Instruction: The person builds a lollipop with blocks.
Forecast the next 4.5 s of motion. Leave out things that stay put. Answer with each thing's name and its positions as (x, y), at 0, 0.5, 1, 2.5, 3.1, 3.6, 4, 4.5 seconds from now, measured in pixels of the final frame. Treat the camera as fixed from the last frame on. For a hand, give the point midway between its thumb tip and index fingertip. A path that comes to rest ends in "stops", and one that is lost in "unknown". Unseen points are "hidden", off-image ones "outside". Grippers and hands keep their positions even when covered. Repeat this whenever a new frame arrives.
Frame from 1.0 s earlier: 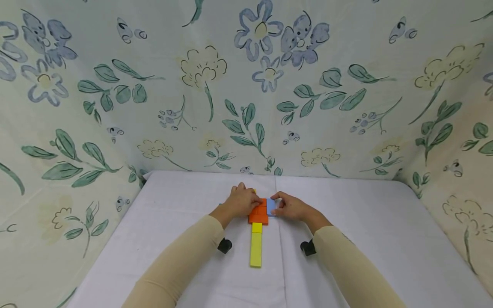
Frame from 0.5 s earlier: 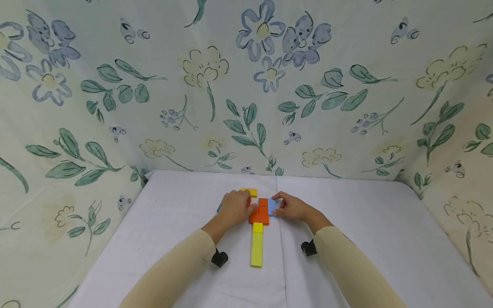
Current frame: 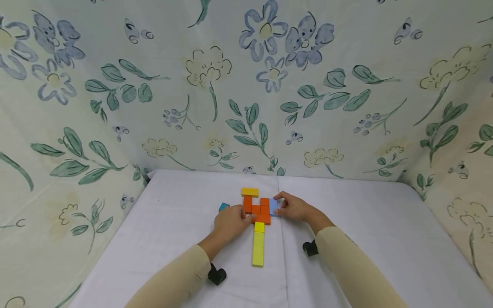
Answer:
small teal cube: (224, 207) (224, 207) (226, 207) (249, 201) (256, 199) stops
left hand: (253, 221) (252, 221) (238, 212) (251, 203) (258, 202) (257, 202) (253, 201) (251, 203)

